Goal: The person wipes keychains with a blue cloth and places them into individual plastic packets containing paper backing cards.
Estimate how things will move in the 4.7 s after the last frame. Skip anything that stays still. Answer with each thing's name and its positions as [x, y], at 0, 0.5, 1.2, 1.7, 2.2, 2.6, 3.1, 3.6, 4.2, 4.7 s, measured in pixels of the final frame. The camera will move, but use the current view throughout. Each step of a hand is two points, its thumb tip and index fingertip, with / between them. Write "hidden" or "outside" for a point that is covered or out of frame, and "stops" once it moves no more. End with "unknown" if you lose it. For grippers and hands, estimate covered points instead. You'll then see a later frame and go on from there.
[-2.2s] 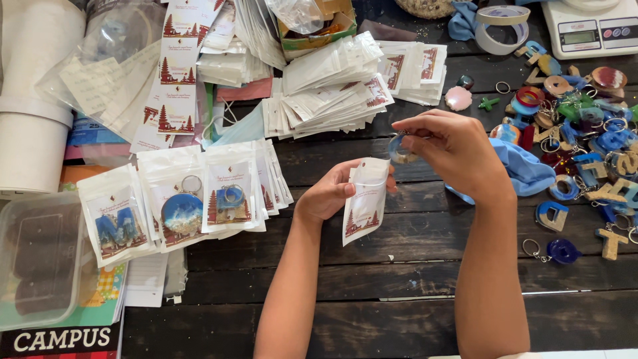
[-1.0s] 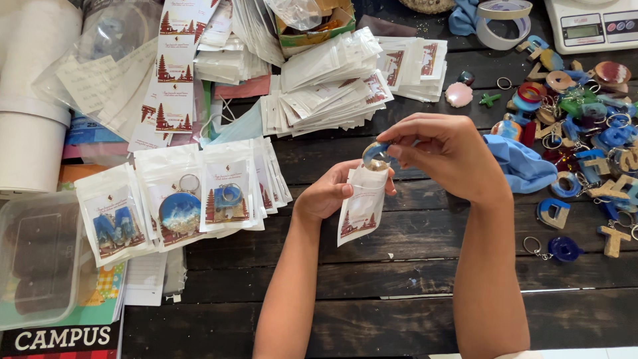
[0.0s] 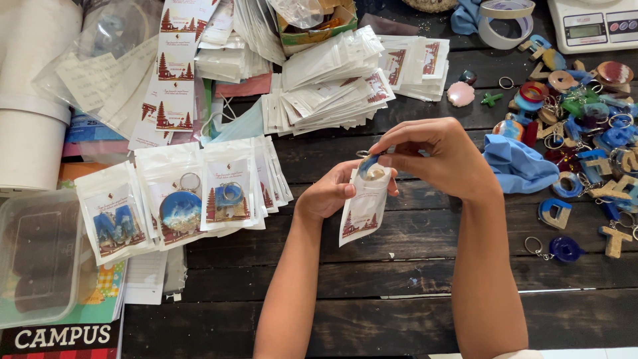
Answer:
blue and sand letter C keychain: [373, 169] [371, 167] [370, 186] [367, 201] [368, 209] [371, 210] [365, 211] [362, 212] [361, 206] [362, 214]
plastic packet with backing card: [363, 206] [364, 207] [358, 204] [363, 202] [364, 206] [367, 208] [362, 205] [360, 204] [361, 193] [362, 197]
left hand: [357, 192]/[394, 170] [357, 193]/[393, 169] [354, 189]/[389, 171] [355, 192]/[394, 174] [359, 199]/[401, 181] [360, 200]/[401, 181] [356, 195]/[397, 179] [355, 193]/[395, 179] [353, 171]/[391, 166] [354, 169]/[391, 168]
right hand: [380, 162]/[375, 155] [378, 161]/[375, 153] [377, 178]/[373, 177] [383, 144]/[369, 148] [384, 171]/[384, 185] [384, 171]/[379, 170] [381, 175]/[375, 170] [382, 175]/[377, 176] [373, 154]/[367, 194] [369, 164]/[365, 194]

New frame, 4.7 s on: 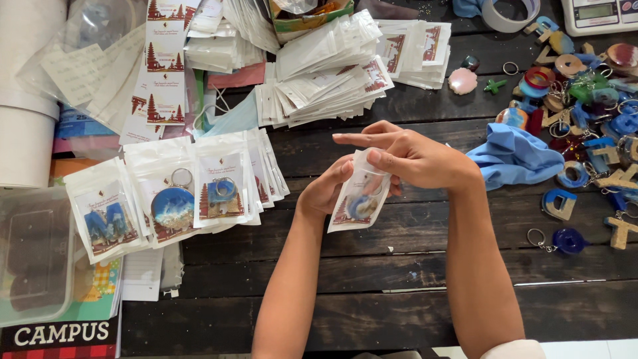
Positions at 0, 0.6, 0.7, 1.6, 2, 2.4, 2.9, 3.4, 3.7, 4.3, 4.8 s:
blue and sand letter C keychain: [360, 208] [357, 209] [358, 209] [352, 167] [358, 171] [363, 175] [361, 172] [357, 155] [365, 158] [306, 178] [306, 177]
plastic packet with backing card: [360, 191] [358, 191] [359, 191] [349, 153] [357, 156] [360, 160] [359, 156] [352, 138] [358, 141] [301, 166] [300, 166]
left hand: [352, 162]/[391, 160] [347, 167]/[390, 163] [349, 169]/[389, 165] [328, 124]/[349, 124] [345, 129]/[354, 132] [357, 134]/[360, 132] [341, 129]/[359, 135] [319, 119]/[347, 121] [394, 218]/[396, 232] [410, 263]/[414, 266] [407, 261]/[413, 264]
right hand: [367, 157]/[363, 189] [368, 165]/[364, 197] [363, 167]/[382, 200] [369, 116]/[365, 110] [360, 137]/[368, 139] [363, 132]/[370, 136] [376, 121]/[373, 140] [375, 130]/[374, 134] [376, 129]/[376, 136] [327, 169]/[320, 146] [428, 105]/[416, 102]

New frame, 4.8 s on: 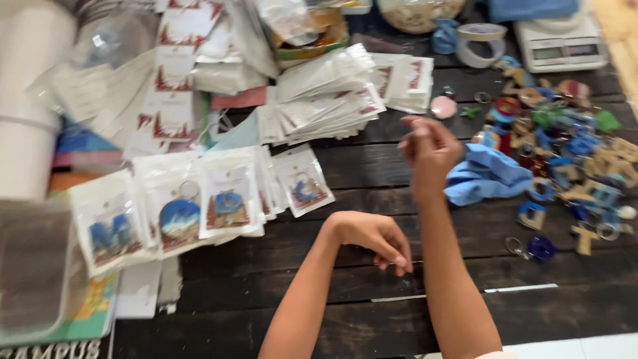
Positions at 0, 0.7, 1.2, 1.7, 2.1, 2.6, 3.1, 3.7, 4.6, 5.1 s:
red ring-shaped keychain: [506, 106] [457, 115] [419, 122] [375, 155] [373, 155] [373, 151] [373, 150] [374, 153] hidden hidden
blue wiping cloth: [485, 177] [485, 177] [485, 177] [485, 177] [483, 178] [398, 170] [404, 166] [407, 163] [401, 163] [397, 160]
left hand: [405, 266]/[410, 269] [411, 268]/[414, 270] [379, 162]/[388, 157] [370, 156]/[373, 149] [365, 153]/[365, 150] [371, 156]/[369, 150] [371, 155]/[375, 152] [375, 157]/[375, 151] [362, 156]/[368, 147] [350, 153]/[361, 146]
right hand: [418, 125]/[408, 122] [501, 116]/[506, 104] [431, 118]/[425, 119] [416, 135]/[414, 133] [449, 178]/[454, 162] [403, 149]/[408, 144] [379, 153]/[384, 139] [383, 151]/[389, 146] [374, 161]/[368, 147] [373, 166]/[360, 153]

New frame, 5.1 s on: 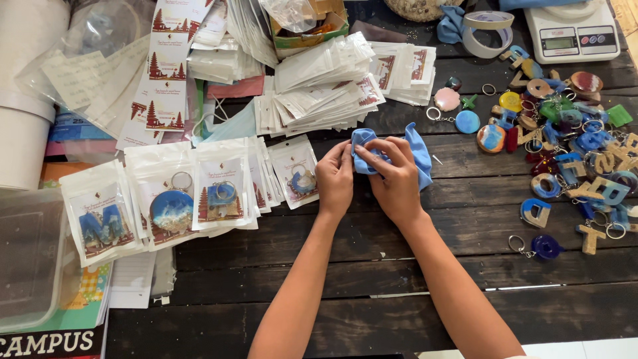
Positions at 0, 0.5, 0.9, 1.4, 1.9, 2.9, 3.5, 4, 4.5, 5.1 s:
red ring-shaped keychain: hidden [347, 138] [348, 141] [355, 143] [361, 149] [346, 138] [357, 144] [351, 142] [345, 140] [362, 150]
right hand: [370, 160]/[356, 146] [371, 166]/[354, 149] [375, 162]/[363, 144] [380, 155]/[370, 137] [381, 155]/[371, 136] [368, 169]/[352, 151] [379, 158]/[371, 138] [368, 166]/[355, 150] [370, 167]/[359, 150] [378, 158]/[371, 138]

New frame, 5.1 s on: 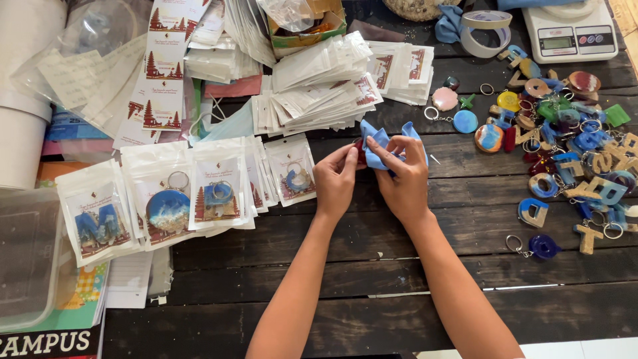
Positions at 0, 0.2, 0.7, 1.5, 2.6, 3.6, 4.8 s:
red ring-shaped keychain: [360, 150] [355, 146] [345, 138] hidden [355, 144] [373, 147] [398, 143]
blue wiping cloth: [393, 147] [389, 150] [388, 152] [394, 149] [472, 138] [478, 144] [478, 144]
left hand: [356, 150]/[360, 142] [351, 152]/[357, 144] [337, 144]/[346, 137] [356, 150]/[361, 141] [343, 142]/[355, 142] [319, 108]/[321, 96] [316, 114]/[337, 110]
right hand: [376, 157]/[369, 138] [368, 160]/[359, 144] [364, 167]/[353, 154] [371, 160]/[364, 143] [531, 135]/[561, 124] [379, 146]/[378, 144] [403, 136]/[393, 139]

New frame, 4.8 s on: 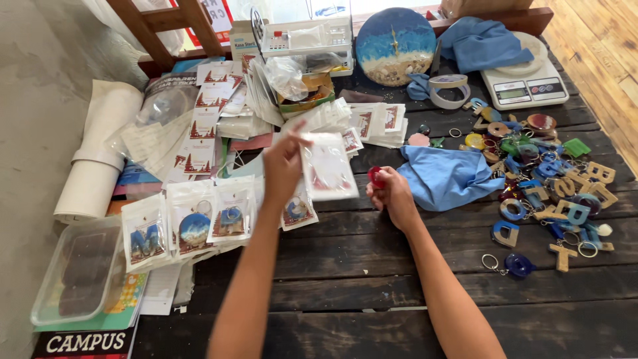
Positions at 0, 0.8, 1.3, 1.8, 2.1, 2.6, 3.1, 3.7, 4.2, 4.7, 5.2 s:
red ring-shaped keychain: [377, 177] [370, 181] [377, 178] [375, 178] [375, 178] [374, 176] [371, 162] [348, 189] [345, 209] [341, 215] [343, 220]
plastic packet with backing card: [327, 166] [345, 193] [332, 195] [332, 194] [333, 193] [335, 199] [330, 199] [333, 211] [338, 218] [338, 214] [342, 214]
left hand: [300, 152]/[313, 148] [315, 169]/[348, 161] [303, 173]/[340, 159] [307, 175]/[344, 162] [313, 178]/[350, 165] [314, 176]/[348, 170] [318, 176]/[356, 175] [335, 186]/[362, 192] [348, 192]/[369, 200] [344, 188]/[368, 196] [344, 187]/[371, 196]
right hand: [380, 170]/[373, 174] [372, 172]/[369, 178] [385, 167]/[379, 172] [383, 167]/[379, 172] [382, 167]/[378, 173] [378, 167]/[375, 171] [378, 164]/[373, 159] [355, 185]/[352, 183] [352, 204]/[351, 207] [355, 194]/[350, 192] [352, 193]/[354, 167]

